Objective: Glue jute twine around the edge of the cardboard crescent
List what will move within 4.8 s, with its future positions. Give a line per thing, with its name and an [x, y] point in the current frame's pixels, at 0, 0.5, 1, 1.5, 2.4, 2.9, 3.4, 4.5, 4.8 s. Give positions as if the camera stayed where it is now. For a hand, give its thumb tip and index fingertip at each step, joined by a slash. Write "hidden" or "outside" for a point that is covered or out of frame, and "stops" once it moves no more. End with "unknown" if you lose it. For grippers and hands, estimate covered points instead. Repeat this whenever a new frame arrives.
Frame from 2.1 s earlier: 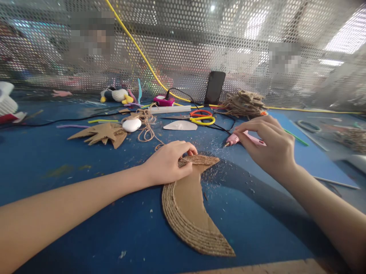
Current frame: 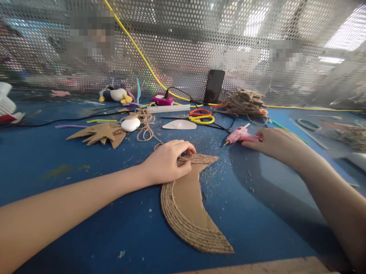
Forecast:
pink hot glue gun: [241, 135] [239, 126] [240, 121] [236, 122] [220, 137] [218, 138] [217, 138] [220, 139] [222, 140]
left hand: [187, 161]/[194, 156] [187, 161]/[193, 156] [187, 162]/[191, 154] [184, 157]/[186, 157] stops
right hand: [240, 142]/[261, 147] [242, 132]/[246, 125] [251, 123]/[243, 114] [238, 133]/[245, 124] [226, 144]/[231, 144] [226, 143]/[228, 145] [228, 142]/[230, 147] [234, 139]/[228, 135] [235, 139]/[223, 129]

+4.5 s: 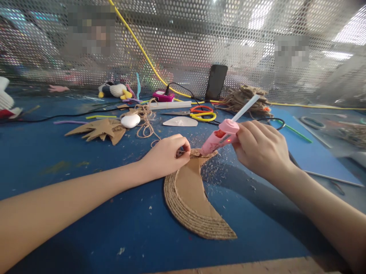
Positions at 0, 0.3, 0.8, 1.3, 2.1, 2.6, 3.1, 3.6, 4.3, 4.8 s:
pink hot glue gun: [222, 136] [225, 138] [248, 120] [245, 136] [251, 139] stops
twine-edged cardboard crescent: [187, 190] [188, 191] [182, 192] [177, 193] stops
left hand: [185, 153]/[187, 155] [184, 155]/[187, 156] [183, 159]/[189, 152] [183, 159]/[190, 154] [188, 158]/[189, 159] [187, 159]/[188, 161] [188, 160]/[189, 160] [189, 160]/[189, 161] [187, 162]/[190, 161] [186, 157]/[192, 157]
right hand: [236, 136]/[230, 132] [238, 137]/[225, 125] [251, 129]/[258, 111] [247, 137]/[253, 124] [220, 164]/[207, 166] [219, 162]/[205, 161] [222, 160]/[210, 167] [222, 159]/[209, 167] [212, 174]/[207, 160] [208, 172]/[206, 155]

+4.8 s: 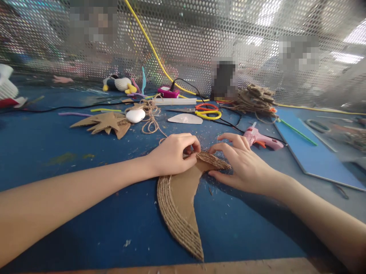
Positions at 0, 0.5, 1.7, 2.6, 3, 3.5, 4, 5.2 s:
twine-edged cardboard crescent: [181, 192] [179, 184] stops
right hand: [213, 170]/[211, 153] [221, 160]/[219, 152] [224, 158]/[219, 163] [223, 160]/[215, 160] [222, 156]/[221, 155] [221, 156]/[218, 155] [225, 156]/[213, 156] [230, 153]/[223, 151]

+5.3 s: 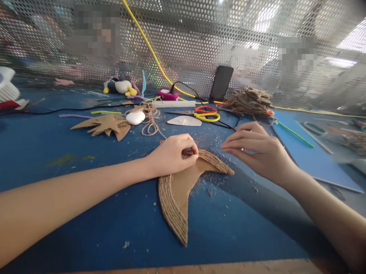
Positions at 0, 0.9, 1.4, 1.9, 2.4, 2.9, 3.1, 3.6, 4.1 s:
right hand: [229, 150]/[222, 151] [223, 151]/[217, 152] [226, 158]/[218, 157] [233, 139]/[226, 134] [228, 143]/[220, 136] [225, 156]/[212, 155] [220, 163]/[207, 161] [217, 162]/[206, 160] [218, 161]/[205, 158]

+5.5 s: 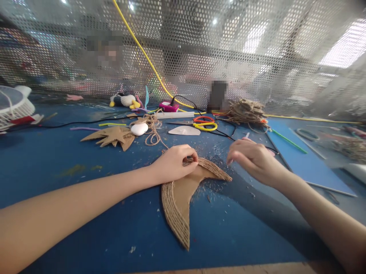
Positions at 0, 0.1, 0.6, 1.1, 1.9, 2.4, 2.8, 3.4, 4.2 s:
right hand: [228, 154]/[230, 165] [243, 141]/[244, 148] [247, 149]/[256, 148] [239, 142]/[250, 144] [245, 137]/[244, 134] [217, 146]/[214, 150] [214, 144]/[215, 146] stops

